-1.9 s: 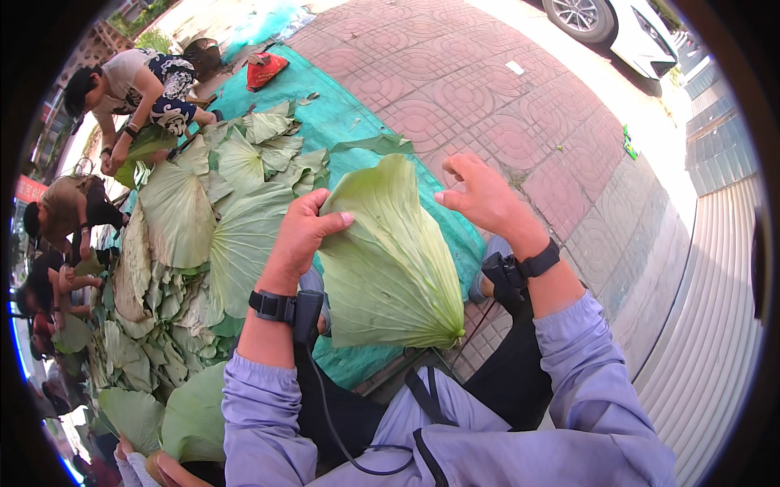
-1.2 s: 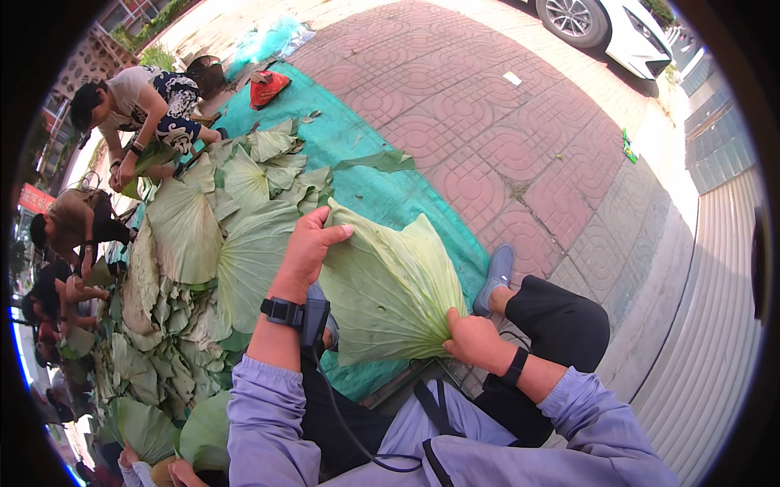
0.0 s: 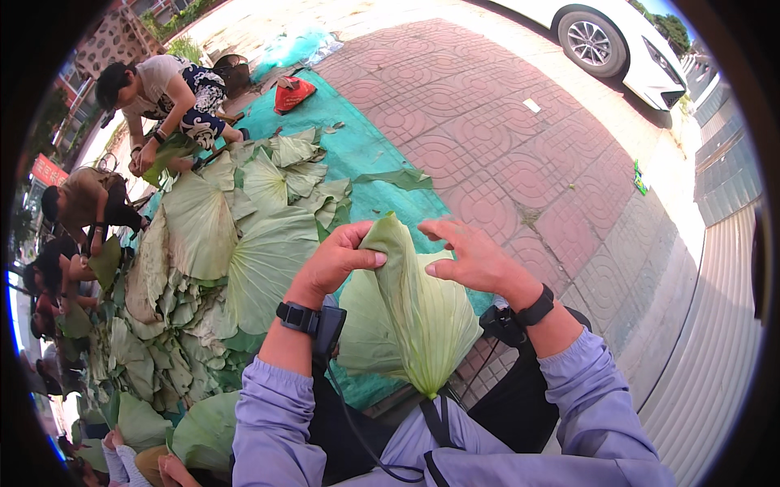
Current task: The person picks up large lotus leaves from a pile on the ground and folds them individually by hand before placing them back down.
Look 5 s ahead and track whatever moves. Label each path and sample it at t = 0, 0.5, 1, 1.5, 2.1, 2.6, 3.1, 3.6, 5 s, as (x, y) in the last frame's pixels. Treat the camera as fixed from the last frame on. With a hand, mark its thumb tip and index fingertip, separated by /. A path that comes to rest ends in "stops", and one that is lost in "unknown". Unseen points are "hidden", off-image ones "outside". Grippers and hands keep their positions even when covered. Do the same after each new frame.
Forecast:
left hand: (400, 268)/(410, 254) (414, 277)/(414, 271) (410, 255)/(412, 260) (413, 258)/(414, 259) (414, 261)/(412, 261) (420, 263)/(419, 263) (418, 266)/(415, 262) (419, 268)/(412, 265) (411, 274)/(411, 271)
right hand: (445, 287)/(439, 252) (441, 275)/(436, 269) (440, 266)/(432, 259) (431, 259)/(429, 258) (429, 261)/(427, 259) (429, 258)/(429, 260) (428, 254)/(428, 263) (431, 269)/(432, 270) (422, 268)/(423, 268)

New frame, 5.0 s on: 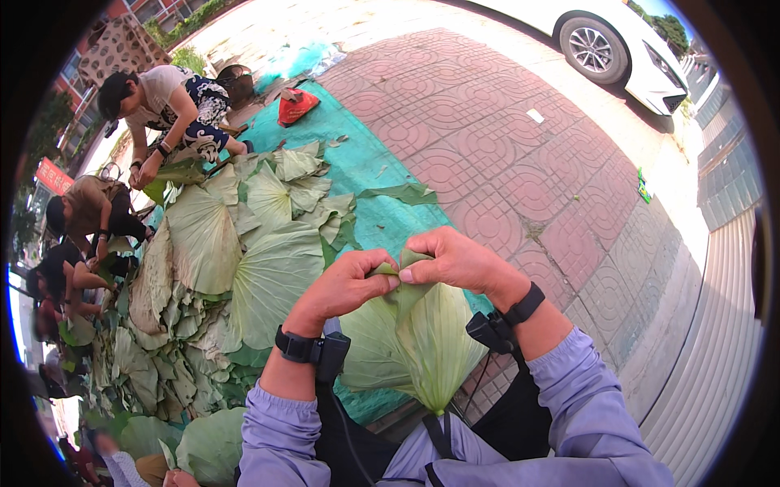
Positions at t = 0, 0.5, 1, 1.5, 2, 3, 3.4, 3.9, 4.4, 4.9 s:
large green lotus leaf: (419, 331) (415, 332) (417, 332) (418, 335) (416, 338) (414, 344) (413, 345) (413, 346) (418, 334) (412, 339)
left hand: (413, 294)/(413, 290) (408, 291)/(412, 290) (411, 293)/(413, 291) (410, 299)/(409, 295) (409, 302)/(406, 296) (410, 314)/(408, 307) (409, 320)/(406, 309) (412, 321)/(410, 304) (413, 314)/(411, 307) (412, 313)/(414, 302)
right hand: (424, 287)/(425, 288) (418, 287)/(423, 293) (421, 282)/(421, 287) (427, 314)/(421, 294) (429, 314)/(428, 303) (428, 318)/(425, 307) (426, 324)/(426, 311) (424, 318)/(425, 310) (434, 263)/(441, 233) (415, 315)/(423, 311)

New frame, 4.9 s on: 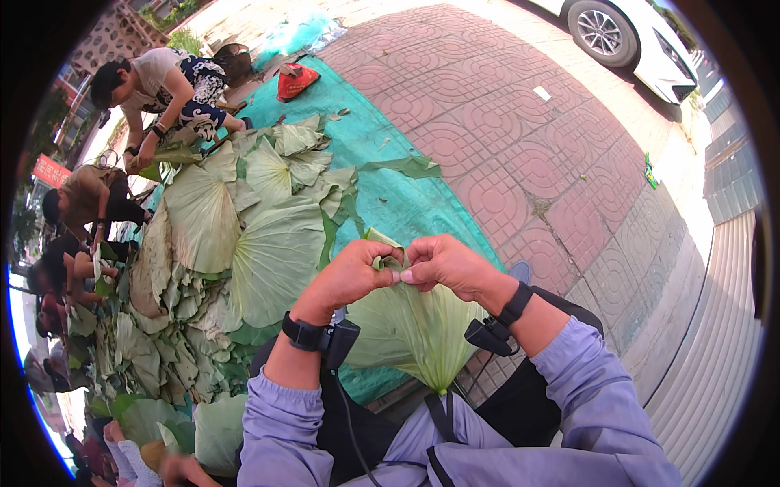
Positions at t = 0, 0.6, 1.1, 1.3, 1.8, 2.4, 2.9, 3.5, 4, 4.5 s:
left hand: (416, 289)/(418, 277) (417, 288)/(415, 280) (417, 297)/(415, 285) (420, 299)/(413, 288) (418, 299)/(413, 294) (416, 300)/(415, 293) (416, 300)/(413, 292) (420, 304)/(416, 296) (422, 304)/(417, 298) (424, 311)/(417, 302)

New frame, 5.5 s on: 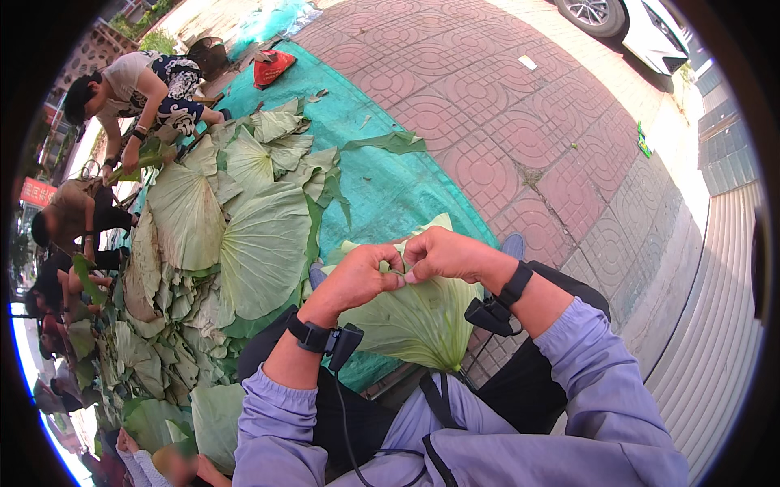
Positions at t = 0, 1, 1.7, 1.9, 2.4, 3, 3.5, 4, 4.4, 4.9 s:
left hand: (418, 292)/(412, 288) (414, 269)/(418, 287) (420, 297)/(410, 284) (420, 295)/(410, 286) (416, 297)/(411, 288) (420, 304)/(416, 296) (426, 308)/(424, 296) (426, 308)/(428, 301) (433, 316)/(430, 306) (432, 313)/(430, 307)
right hand: (425, 292)/(438, 285) (426, 282)/(438, 280) (428, 286)/(445, 286) (428, 284)/(444, 282) (439, 298)/(440, 290) (443, 300)/(446, 293) stops

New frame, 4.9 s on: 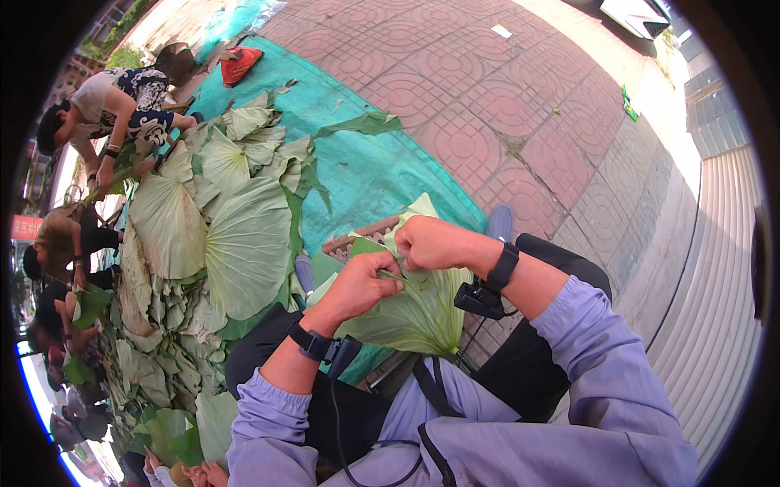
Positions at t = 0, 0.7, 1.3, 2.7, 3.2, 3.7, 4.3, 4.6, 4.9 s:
large green lotus leaf: (408, 293) (408, 292) (399, 280) (376, 288) (371, 272) (379, 265) stops
left hand: (416, 296)/(413, 290) (415, 295)/(413, 295) (398, 289)/(398, 290) (369, 284)/(369, 284) (336, 253)/(337, 253) (354, 268)/(357, 264) (363, 275)/(366, 272) (361, 271)/(368, 265) (372, 275)/(375, 265)
right hand: (431, 283)/(429, 275) (427, 270)/(433, 262) (446, 300)/(445, 273) (424, 288)/(427, 276) (395, 255)/(401, 251) (379, 242)/(381, 236) (385, 257)/(381, 243) (390, 247)/(386, 235) (389, 245)/(389, 233)

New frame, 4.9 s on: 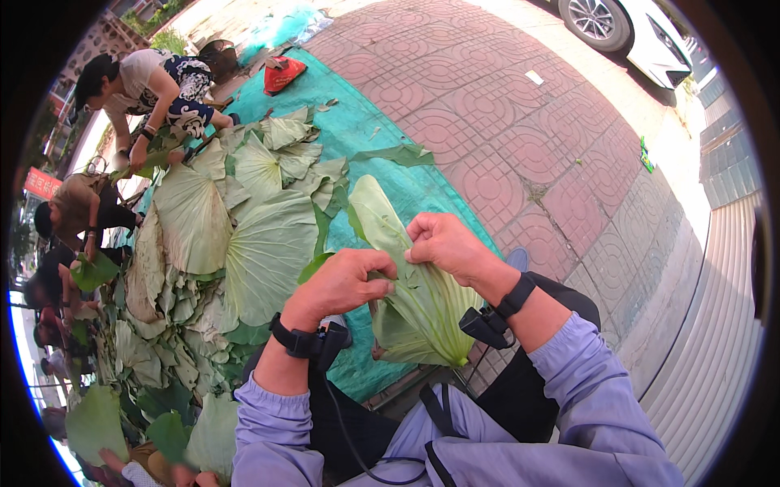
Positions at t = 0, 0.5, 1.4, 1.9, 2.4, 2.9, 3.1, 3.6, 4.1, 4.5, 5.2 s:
large green lotus leaf: (412, 285) (411, 288) (413, 304) (415, 304) (417, 301) (420, 303) (418, 303) (421, 297) (421, 286) (417, 286) (418, 281)
left hand: (403, 299)/(406, 290) (408, 301)/(410, 292) (421, 299)/(422, 292) (422, 299)/(421, 291) (423, 299)/(422, 291) (426, 312)/(425, 296) (425, 314)/(424, 297) (412, 296)/(413, 281) (437, 301)/(426, 311) (424, 287)/(421, 296) (430, 293)/(429, 298)
right hand: (422, 273)/(423, 262) (421, 274)/(421, 264) (430, 307)/(427, 280) (435, 304)/(427, 285) (436, 302)/(431, 286) (436, 301)/(432, 287) (437, 300)/(432, 285) (432, 295)/(428, 278) (428, 287)/(423, 269) (438, 278)/(440, 268) (437, 301)/(433, 289)

